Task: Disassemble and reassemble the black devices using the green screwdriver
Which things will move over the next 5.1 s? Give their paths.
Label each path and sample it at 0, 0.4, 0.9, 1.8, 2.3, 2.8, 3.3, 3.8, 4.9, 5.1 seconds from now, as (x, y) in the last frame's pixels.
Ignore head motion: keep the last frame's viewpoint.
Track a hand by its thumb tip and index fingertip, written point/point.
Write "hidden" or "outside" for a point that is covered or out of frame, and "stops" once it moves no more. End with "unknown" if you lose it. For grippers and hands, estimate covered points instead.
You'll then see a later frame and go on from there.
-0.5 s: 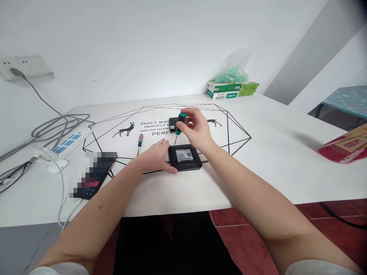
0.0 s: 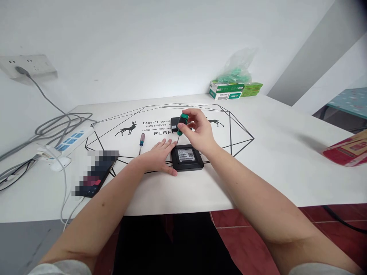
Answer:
green and black screwdriver: (181, 128) (180, 129) (179, 130) (179, 130) (181, 130) (178, 130) (178, 130) (176, 130) (175, 132) (179, 127)
right hand: (179, 125)/(181, 114) (176, 127)/(178, 116) (180, 122)/(181, 118) (183, 121)/(176, 115) (176, 125)/(182, 119) (181, 127)/(175, 119) (176, 126)/(176, 119) (175, 128)/(172, 120) (171, 132)/(172, 121) (177, 125)/(181, 114)

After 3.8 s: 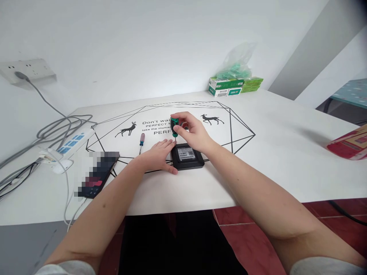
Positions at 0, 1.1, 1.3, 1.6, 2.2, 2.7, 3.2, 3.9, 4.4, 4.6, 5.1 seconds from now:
green and black screwdriver: (175, 129) (174, 131) (178, 126) (201, 121) (204, 138) stops
black box device: (187, 156) (186, 156) (187, 156) (189, 155) (161, 135) (159, 134) (158, 131) (158, 128) (157, 125) stops
left hand: (179, 174)/(177, 142) (179, 174)/(178, 142) (179, 174)/(178, 142) (193, 172)/(191, 145) (165, 132)/(150, 121) (166, 140)/(150, 124) (158, 138)/(152, 129) (157, 146)/(157, 139) (160, 141)/(155, 134) (160, 140)/(155, 133) (162, 142)/(158, 133)
right hand: (174, 127)/(170, 118) (170, 131)/(171, 120) (176, 124)/(179, 113) (196, 123)/(196, 118) (173, 133)/(169, 133) (168, 147)/(161, 133) (172, 142)/(167, 138) (173, 141)/(168, 135) (170, 138)/(168, 130) (170, 138)/(168, 129) (174, 133)/(174, 124)

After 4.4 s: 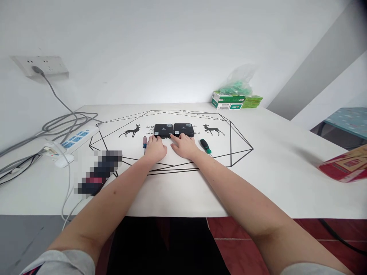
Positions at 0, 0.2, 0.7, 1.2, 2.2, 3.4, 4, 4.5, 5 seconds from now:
green and black screwdriver: (206, 147) (206, 147) (206, 147) (206, 147) (206, 147) (189, 127) (187, 130) stops
black box device: (184, 130) (184, 130) (184, 129) (185, 133) (178, 137) (182, 157) stops
left hand: (162, 145)/(157, 137) (162, 145)/(158, 137) (163, 146)/(160, 137) (163, 144)/(162, 138) (182, 153)/(165, 124) (180, 171)/(182, 147) stops
right hand: (172, 144)/(171, 135) (172, 143)/(171, 135) (177, 139)/(177, 130) (175, 140)/(181, 138) (181, 128)/(169, 137) (185, 128)/(188, 116) (182, 132)/(183, 120) (186, 130)/(182, 121) (194, 129)/(185, 123)

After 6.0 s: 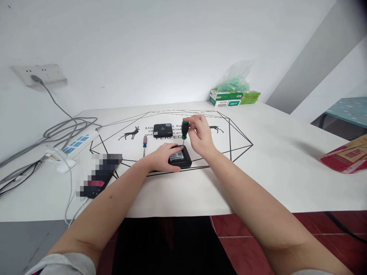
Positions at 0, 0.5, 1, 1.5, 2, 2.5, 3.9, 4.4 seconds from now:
right hand: (190, 128)/(183, 122) (187, 130)/(184, 117) (188, 130)/(184, 122) (188, 130)/(183, 118) (185, 128)/(183, 118) (184, 130)/(182, 117) (182, 129)/(185, 117) (181, 130)/(183, 119)

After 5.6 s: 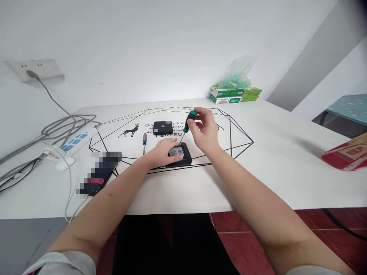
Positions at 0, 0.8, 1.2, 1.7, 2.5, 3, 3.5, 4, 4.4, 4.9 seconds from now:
green and black screwdriver: (189, 124) (191, 123) (185, 128) (183, 129) stops
black box device: (179, 154) (177, 154) (188, 158) stops
left hand: (181, 157)/(180, 145) (170, 154)/(167, 143) (186, 174)/(182, 146) (185, 177)/(180, 145) unknown
right hand: (189, 121)/(192, 111) (191, 120)/(196, 110) (185, 124)/(188, 115) (181, 127)/(183, 118) (177, 129)/(180, 122) (187, 126)/(180, 124) (182, 128)/(178, 121) (179, 129)/(182, 123) (184, 129)/(179, 120) (177, 130)/(182, 121)

